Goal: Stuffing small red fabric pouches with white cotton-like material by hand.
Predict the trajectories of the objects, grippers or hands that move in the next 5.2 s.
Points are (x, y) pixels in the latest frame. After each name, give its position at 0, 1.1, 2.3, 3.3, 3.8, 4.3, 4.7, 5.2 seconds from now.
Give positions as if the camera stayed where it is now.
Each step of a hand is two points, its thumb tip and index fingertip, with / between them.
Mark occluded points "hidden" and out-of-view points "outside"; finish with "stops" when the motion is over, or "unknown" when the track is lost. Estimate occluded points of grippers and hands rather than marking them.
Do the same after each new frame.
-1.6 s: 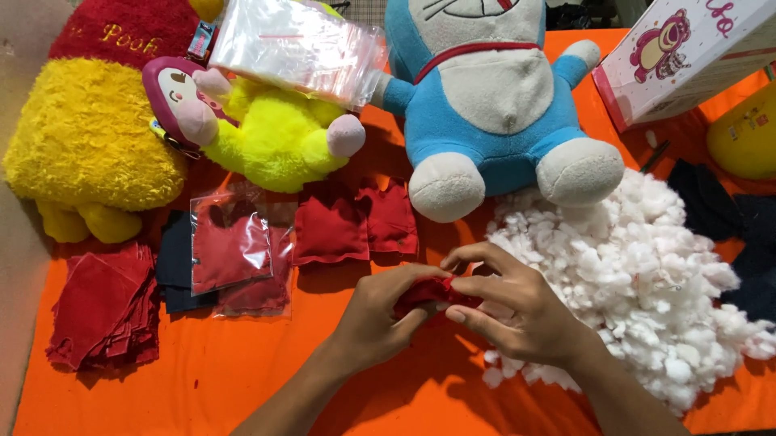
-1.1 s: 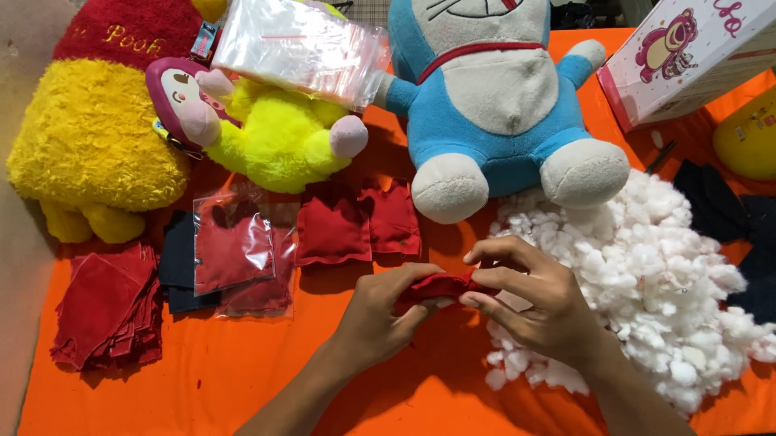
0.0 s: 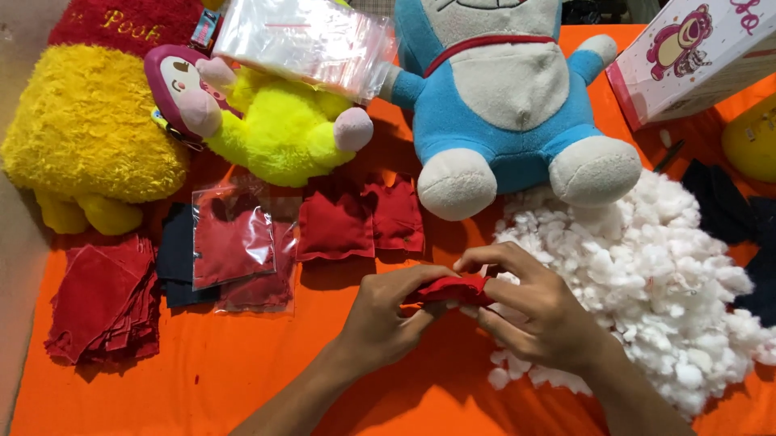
small red fabric pouch: (450, 291) (446, 284) (457, 272) (426, 263) (431, 269) (432, 271) (434, 273) (430, 268)
left hand: (448, 299)/(454, 272) (455, 299)/(450, 269) (453, 295)/(446, 263) (426, 269)/(421, 266) (435, 271)/(419, 284) (430, 274)/(420, 279) (433, 275)/(430, 271) (432, 270)/(426, 273)
right hand: (467, 307)/(465, 294) (475, 297)/(470, 268) (470, 299)/(460, 268) (468, 292)/(458, 271) (486, 277)/(478, 276) (487, 279)/(476, 280) (486, 277)/(470, 264) (480, 267)/(481, 256)

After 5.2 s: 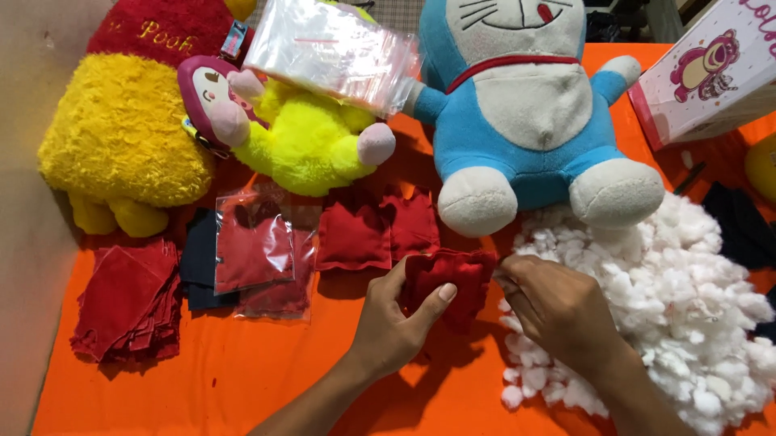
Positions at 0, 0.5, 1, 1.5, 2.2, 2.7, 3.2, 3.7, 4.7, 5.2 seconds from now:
small red fabric pouch: (449, 282) (452, 287) (452, 288) (453, 287) (452, 287) (449, 284) (457, 297) (455, 300) stops
left hand: (452, 285)/(444, 287) (455, 289)/(446, 290) (455, 289)/(445, 290) (456, 290)/(452, 280) (456, 290)/(453, 274) (453, 287)/(451, 275) (472, 304)/(457, 273) (475, 317)/(465, 289) (475, 316)/(472, 286) (462, 313)/(469, 291)
right hand: (498, 283)/(499, 272) (504, 284)/(504, 274) (513, 272)/(514, 258) (517, 266)/(516, 256) (516, 264)/(518, 251) (507, 280)/(512, 237) (518, 278)/(524, 261) (497, 301)/(491, 287) (486, 301)/(486, 287) (477, 319)/(463, 290)

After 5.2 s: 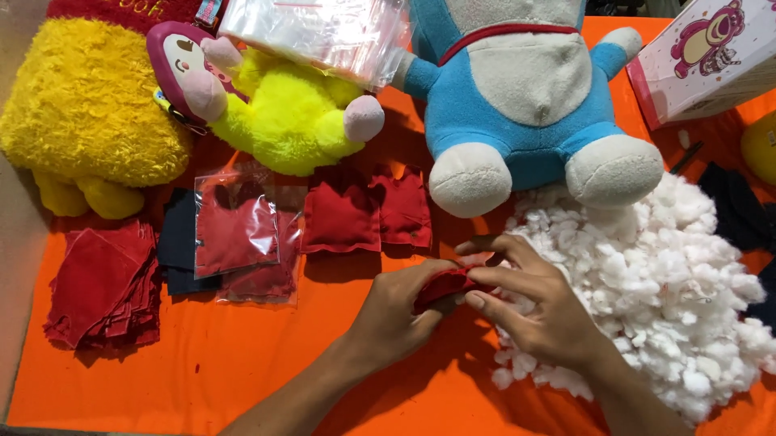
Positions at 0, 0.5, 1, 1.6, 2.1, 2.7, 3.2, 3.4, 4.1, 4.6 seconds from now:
left hand: (453, 295)/(460, 273) (464, 302)/(466, 273) (467, 303)/(470, 270) (452, 290)/(458, 269) (446, 283)/(447, 262) (455, 291)/(456, 268) (460, 285)/(454, 265) (460, 291)/(455, 272) (463, 290)/(457, 274) (462, 292)/(457, 278)
right hand: (468, 301)/(454, 272) (476, 294)/(469, 283) (472, 301)/(462, 290) (468, 302)/(449, 280) (472, 295)/(471, 274) (487, 287)/(474, 268) (513, 254)/(507, 234) (522, 246)/(517, 230) (498, 263)/(495, 244) (493, 265)/(494, 249)

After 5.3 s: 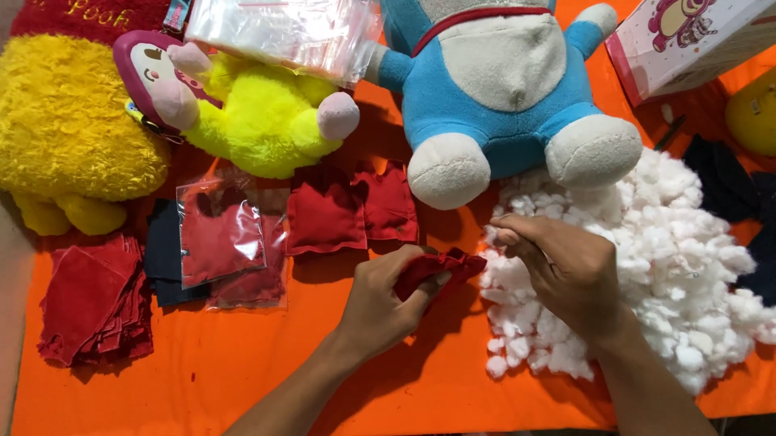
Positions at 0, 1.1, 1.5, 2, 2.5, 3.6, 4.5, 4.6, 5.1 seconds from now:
small red fabric pouch: (436, 271) (438, 279) (438, 286) (440, 285) (447, 288) (444, 292) (442, 291) (444, 290) (438, 285)
left hand: (445, 274)/(437, 271) (452, 293)/(445, 264) (442, 292)/(451, 267) (450, 297)/(455, 263) (453, 304)/(461, 270) (455, 307)/(465, 272) (460, 306)/(464, 277) (455, 305)/(460, 268) (440, 300)/(438, 267)
right hand: (499, 244)/(498, 223) (485, 279)/(477, 260) (456, 302)/(447, 293) (464, 298)/(457, 276) (468, 301)/(462, 280) (470, 298)/(458, 287) (474, 298)/(467, 282) (468, 304)/(457, 289) (490, 266)/(483, 247)

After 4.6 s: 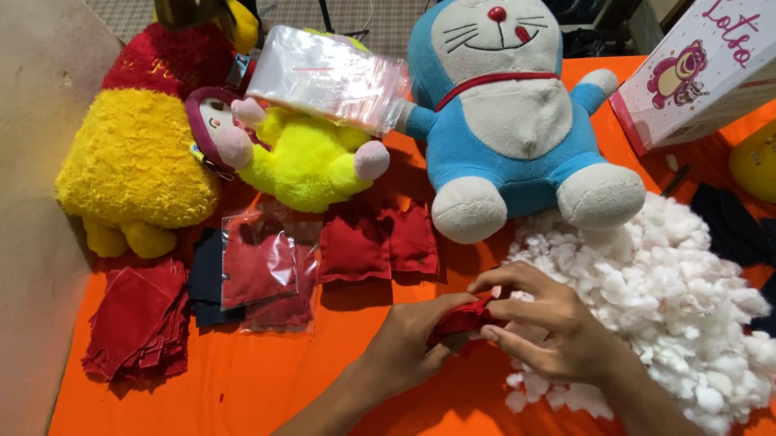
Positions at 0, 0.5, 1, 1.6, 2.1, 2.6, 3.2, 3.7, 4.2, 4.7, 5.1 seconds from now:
left hand: (472, 334)/(477, 298) (459, 328)/(457, 296) (460, 319)/(458, 294) (466, 324)/(463, 295) (467, 325)/(462, 293) (467, 318)/(462, 296) (465, 323)/(460, 295) (466, 322)/(463, 298) stops
right hand: (485, 331)/(475, 317) (506, 298)/(499, 280) (493, 304)/(485, 289) (496, 293)/(494, 283) (499, 301)/(491, 276) (501, 298)/(503, 286) (504, 298)/(508, 286) (513, 282)/(517, 267) (518, 278)/(526, 266) (512, 284)/(506, 265) (505, 286)/(500, 264)

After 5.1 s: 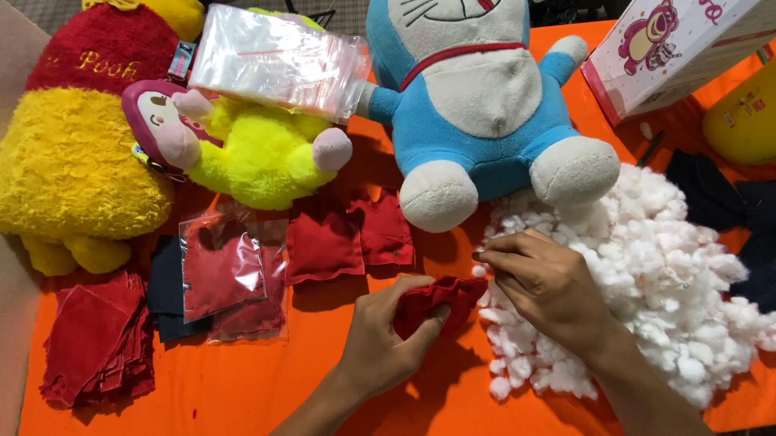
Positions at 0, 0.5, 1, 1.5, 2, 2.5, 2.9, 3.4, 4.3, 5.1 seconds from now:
left hand: (446, 310)/(442, 287) (446, 310)/(442, 289) (447, 307)/(440, 287) (434, 305)/(423, 280) (432, 307)/(424, 281) (433, 307)/(425, 281) (430, 306)/(421, 281) (434, 309)/(425, 282) stops
right hand: (484, 273)/(477, 252) (486, 274)/(473, 259) (485, 263)/(480, 259) (487, 270)/(474, 261) (483, 271)/(474, 266) (481, 278)/(474, 271) (481, 276)/(473, 270) (482, 271)/(474, 262) (486, 267)/(478, 256) (487, 269)/(478, 257)

